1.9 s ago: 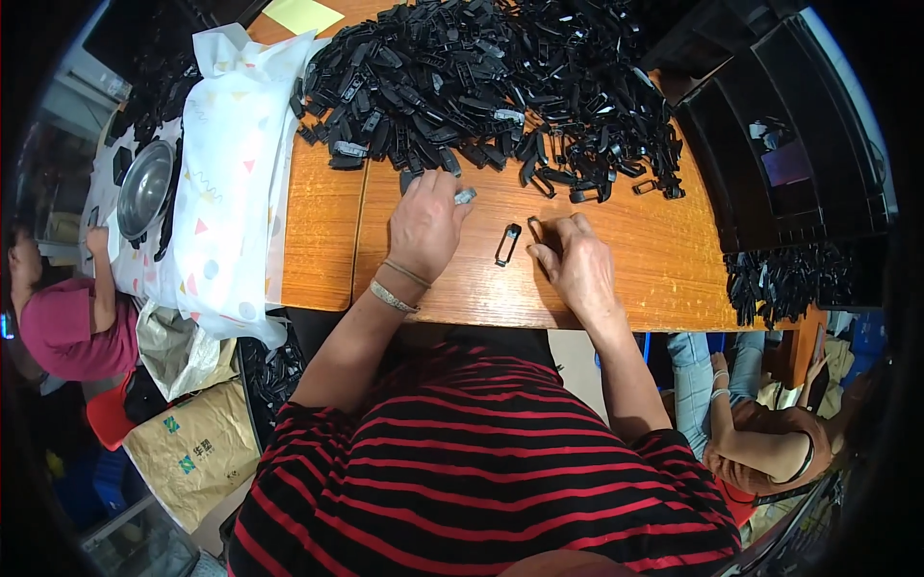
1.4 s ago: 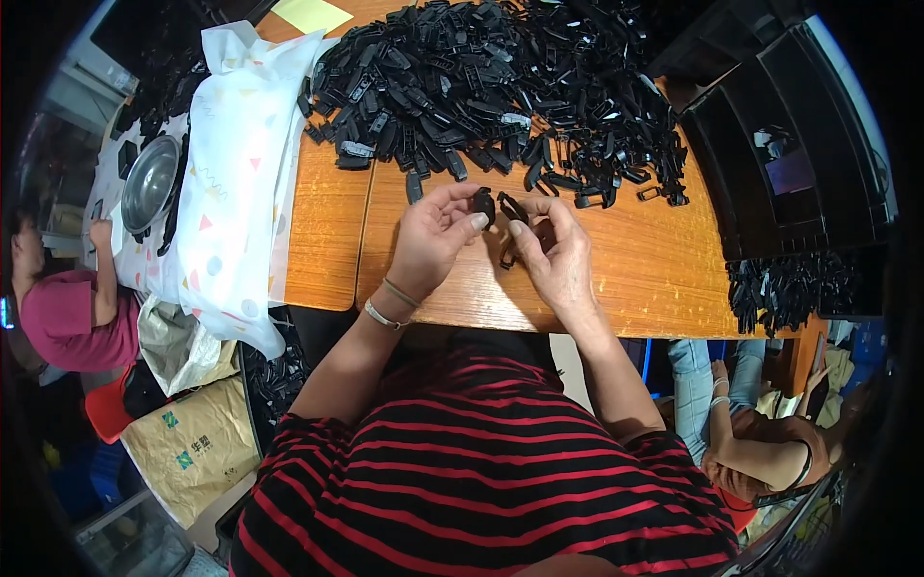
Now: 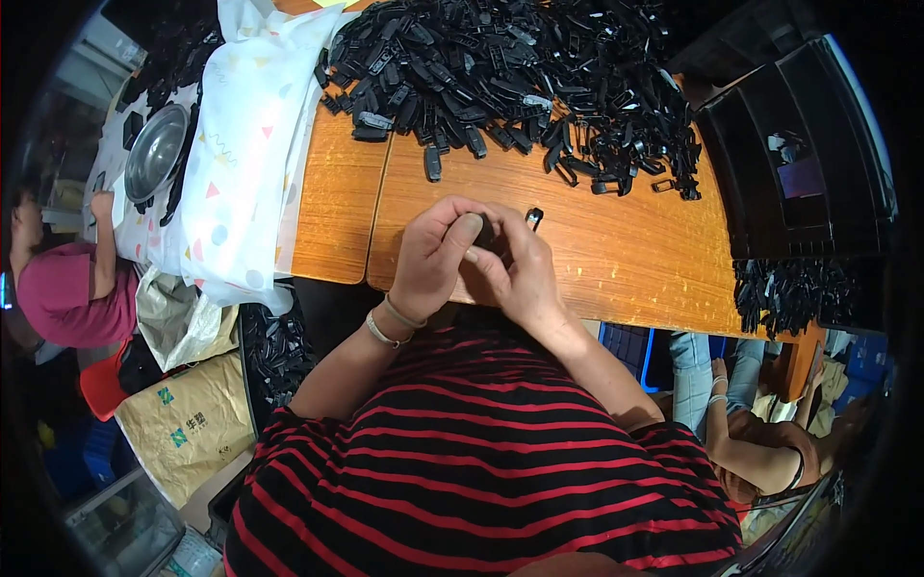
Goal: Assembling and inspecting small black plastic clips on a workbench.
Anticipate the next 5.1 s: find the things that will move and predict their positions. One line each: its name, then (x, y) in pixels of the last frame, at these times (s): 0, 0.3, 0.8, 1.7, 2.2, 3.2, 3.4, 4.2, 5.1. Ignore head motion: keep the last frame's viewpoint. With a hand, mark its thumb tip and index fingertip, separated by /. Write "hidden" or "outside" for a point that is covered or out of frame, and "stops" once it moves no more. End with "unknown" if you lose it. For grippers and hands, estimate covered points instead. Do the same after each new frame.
black plastic clip cover: (432, 163) (432, 163) (432, 163) (483, 190) (483, 192) (482, 195) (480, 195) (484, 217) hidden
black plastic clip frame: (533, 221) (533, 221) (517, 231) (513, 201) (511, 204) (508, 204) (513, 195) (496, 225) hidden
left hand: (475, 216)/(491, 216) (376, 246)/(387, 268) (398, 190)/(412, 171) (477, 195)/(487, 185) (474, 195)/(485, 182) (474, 198)/(486, 184) (473, 202)/(480, 183) (485, 223)/(489, 205) (356, 218)/(357, 203)
right hand: (466, 248)/(480, 208) (413, 283)/(410, 251) (543, 234)/(522, 218) (523, 198)/(515, 186) (508, 218)/(507, 190) (510, 220)/(511, 190) (516, 213)/(517, 186) (487, 237)/(495, 208) (563, 173)/(568, 162)

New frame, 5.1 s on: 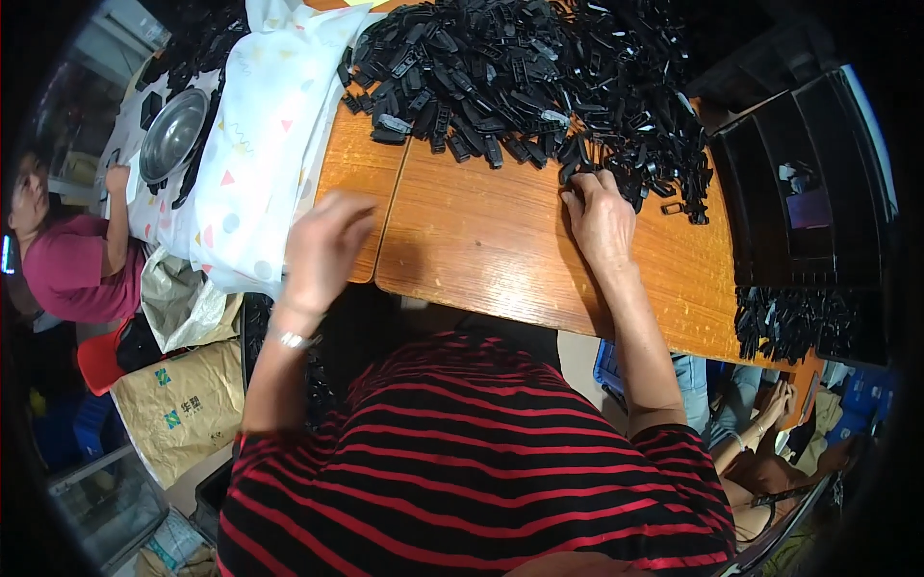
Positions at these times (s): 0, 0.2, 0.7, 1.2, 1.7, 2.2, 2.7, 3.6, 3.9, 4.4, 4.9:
black plastic clip cover: hidden hidden (462, 176) (479, 200) (476, 201) (484, 208) (459, 240) hidden hidden hidden hidden
black plastic clip frame: hidden hidden (566, 195) (502, 207) (500, 203) (495, 215) (466, 246) hidden hidden hidden hidden
black plastic clip cover: hidden hidden hidden hidden hidden hidden hidden (437, 145) (433, 170) (478, 213) (476, 202)
black plastic clip frame: hidden hidden hidden hidden hidden hidden (563, 178) (530, 198) (529, 194) (535, 185) (534, 182)
left hand: (366, 220)/(368, 206) (436, 157)/(448, 147) (455, 181)/(456, 167) (496, 220)/(495, 184) (473, 208)/(481, 192) (477, 221)/(482, 200) (454, 224)/(469, 237) (433, 154)/(423, 140) (427, 176)/(421, 164) (473, 224)/(473, 203) (476, 214)/(482, 192)
right hand: (572, 190)/(579, 179) (570, 199)/(577, 190) (551, 205)/(559, 192) (498, 218)/(506, 202) (500, 216)/(505, 200) (492, 227)/(499, 214) (443, 260)/(459, 225) (551, 214)/(552, 207) (529, 220)/(548, 205) (551, 200)/(548, 187) (501, 219)/(498, 198)

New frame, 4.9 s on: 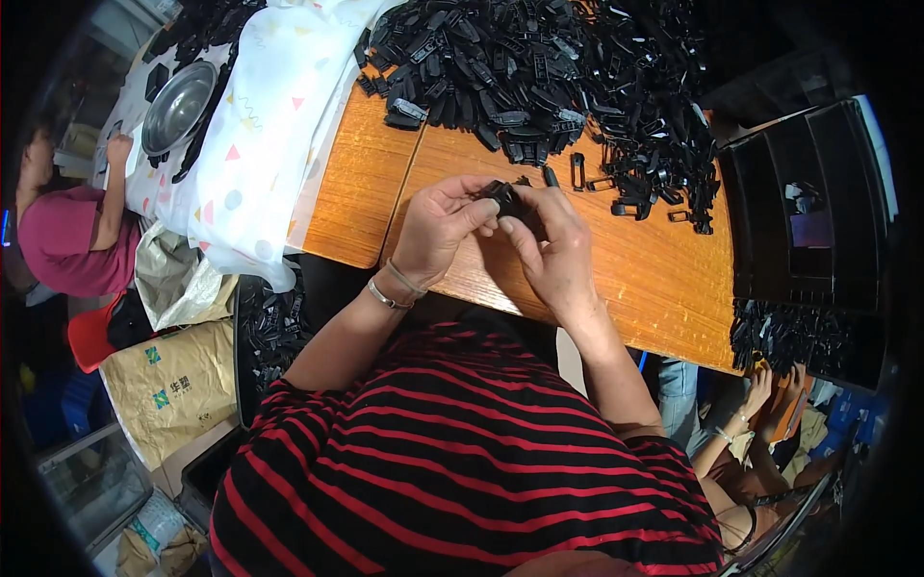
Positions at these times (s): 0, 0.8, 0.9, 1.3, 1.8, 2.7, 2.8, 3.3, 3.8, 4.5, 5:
black plastic clip cover: (491, 195) (491, 201) (480, 208) (455, 233) hidden hidden hidden hidden hidden hidden hidden
black plastic clip frame: (510, 201) (503, 211) (492, 217) (463, 241) hidden hidden hidden hidden hidden hidden hidden
black plastic clip frame: hidden (523, 192) (523, 192) (523, 192) (528, 198) (521, 196) (520, 195) (509, 195) (499, 209) hidden hidden
left hand: (491, 207)/(498, 185) (488, 216)/(492, 192) (482, 222)/(487, 198) (448, 222)/(464, 227) (363, 232)/(362, 211) (496, 198)/(504, 193) (501, 204)/(507, 193) (486, 196)/(494, 179) (483, 209)/(489, 189) (396, 225)/(407, 235) (492, 161)/(491, 139)
right hand: (516, 213)/(515, 192) (499, 221)/(503, 197) (488, 228)/(497, 203) (437, 253)/(448, 218) (514, 205)/(538, 185) (508, 214)/(513, 198) (510, 213)/(516, 196) (508, 214)/(514, 193) (496, 225)/(503, 204) (417, 264)/(421, 225) (554, 192)/(564, 183)

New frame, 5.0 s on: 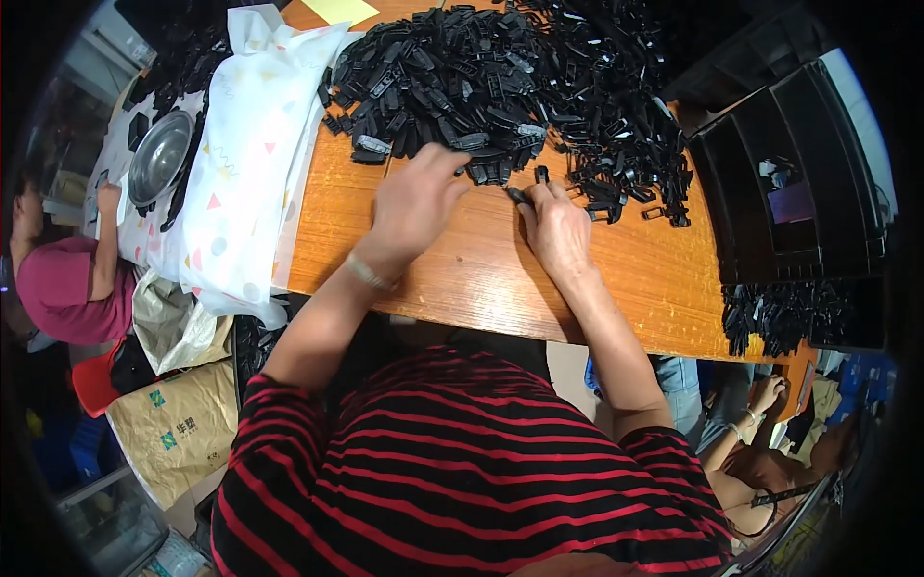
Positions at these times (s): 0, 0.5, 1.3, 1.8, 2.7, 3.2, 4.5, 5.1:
black plastic clip frame: (517, 196) (517, 234) (505, 183) (506, 198) (486, 210) (481, 252) hidden hidden
black plastic clip cover: hidden (475, 141) (479, 186) (480, 200) (475, 201) (475, 247) hidden hidden
black plastic clip cover: hidden hidden hidden (452, 173) (452, 173) (452, 173) (461, 179) (471, 206)
black plastic clip frame: (541, 176) (541, 176) (541, 176) (541, 176) (541, 176) (541, 176) (525, 199) (498, 207)
left hand: (457, 185)/(454, 165) (475, 171)/(474, 155) (483, 199)/(480, 175) (471, 201)/(479, 187) (471, 212)/(481, 187) (471, 230)/(483, 235) (450, 185)/(451, 174) (463, 212)/(468, 195)
right hand: (523, 207)/(532, 197) (523, 239)/(529, 224) (496, 195)/(502, 183) (496, 205)/(502, 185) (489, 221)/(493, 198) (451, 260)/(469, 213) (519, 204)/(523, 187) (495, 217)/(497, 194)

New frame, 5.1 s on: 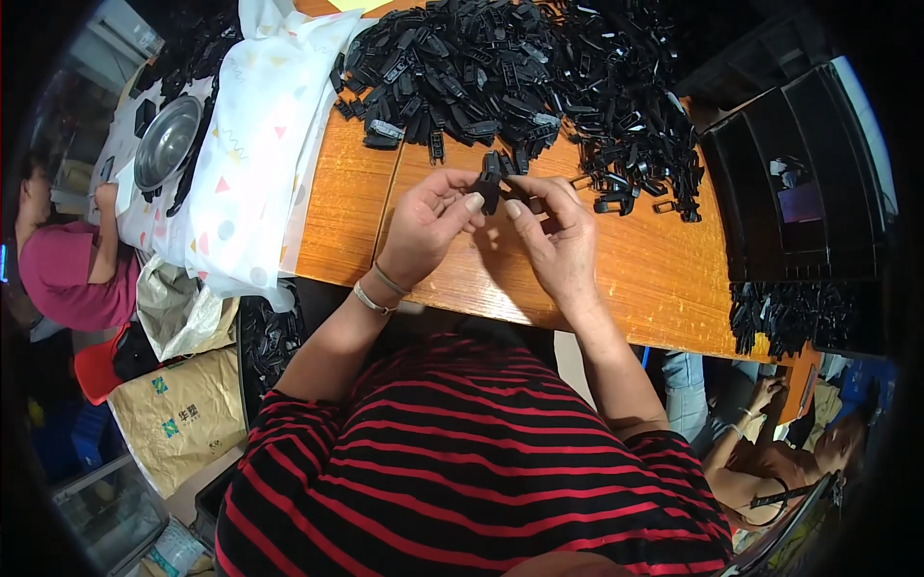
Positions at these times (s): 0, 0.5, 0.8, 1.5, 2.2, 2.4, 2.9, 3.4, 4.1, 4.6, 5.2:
black plastic clip cover: (487, 192) (484, 193) (480, 232) hidden hidden hidden hidden hidden hidden hidden hidden
black plastic clip frame: (515, 192) (496, 201) (488, 236) hidden hidden hidden hidden hidden hidden hidden hidden
black plastic clip cover: (491, 164) (491, 164) (491, 164) (491, 164) (483, 178) (486, 179) (485, 187) (478, 212) hidden hidden hidden
black plastic clip frame: (582, 182) (582, 182) (582, 182) (573, 174) (534, 214) (531, 201) (507, 194) (489, 220) hidden hidden hidden
black plastic clip frame: hidden hidden hidden hidden hidden hidden hidden hidden hidden (572, 194) (547, 202)
left hand: (477, 198)/(482, 181) (481, 209)/(489, 184) (472, 214)/(483, 221) (387, 228)/(397, 209) (473, 185)/(470, 166) (480, 189)/(478, 166) (481, 200)/(486, 178) (479, 214)/(488, 206) (321, 287)/(320, 303) (397, 227)/(396, 220) (486, 177)/(491, 162)
right hand: (510, 203)/(512, 180) (495, 217)/(500, 191) (462, 247)/(486, 205) (585, 189)/(573, 169) (547, 226)/(550, 207) (534, 215)/(541, 197) (503, 205)/(508, 189) (482, 230)/(503, 204) (581, 208)/(596, 187) (571, 203)/(577, 170) (548, 213)/(562, 214)

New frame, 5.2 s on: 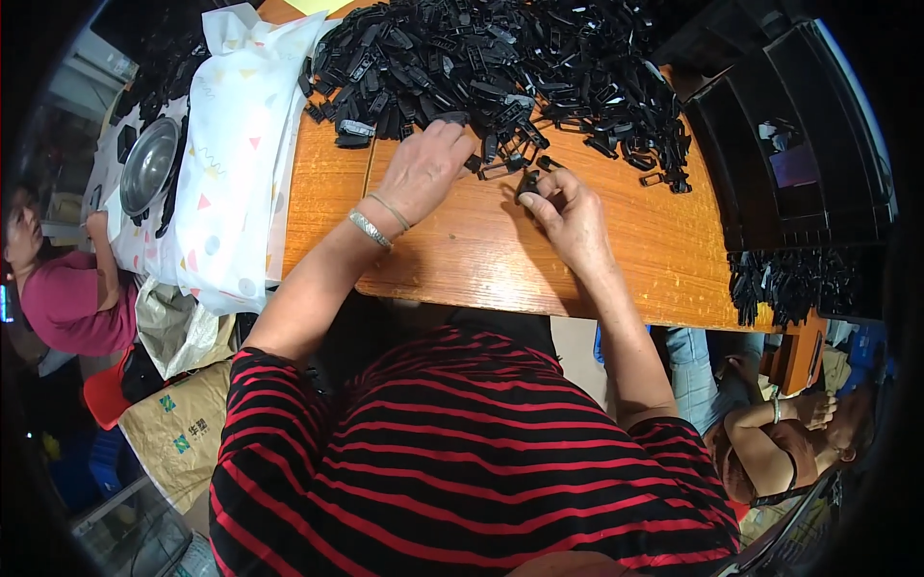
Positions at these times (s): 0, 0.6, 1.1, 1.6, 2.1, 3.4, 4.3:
black plastic clip cover: (472, 162) (459, 184) (463, 183) (449, 236) (445, 223) (420, 200) (425, 215)
black plastic clip frame: (527, 185) (477, 183) (478, 191) (455, 239) (453, 222) (431, 205) (435, 217)
left hand: (462, 165)/(465, 149) (460, 193)/(459, 180) (465, 199)/(470, 175) (443, 214)/(455, 226) (454, 233)/(461, 214) (396, 191)/(416, 174) (429, 219)/(434, 206)
right hand: (529, 195)/(544, 195) (478, 198)/(483, 174) (478, 204)/(483, 185) (432, 250)/(442, 211) (435, 245)/(436, 205) (431, 225)/(445, 195) (434, 232)/(447, 213)

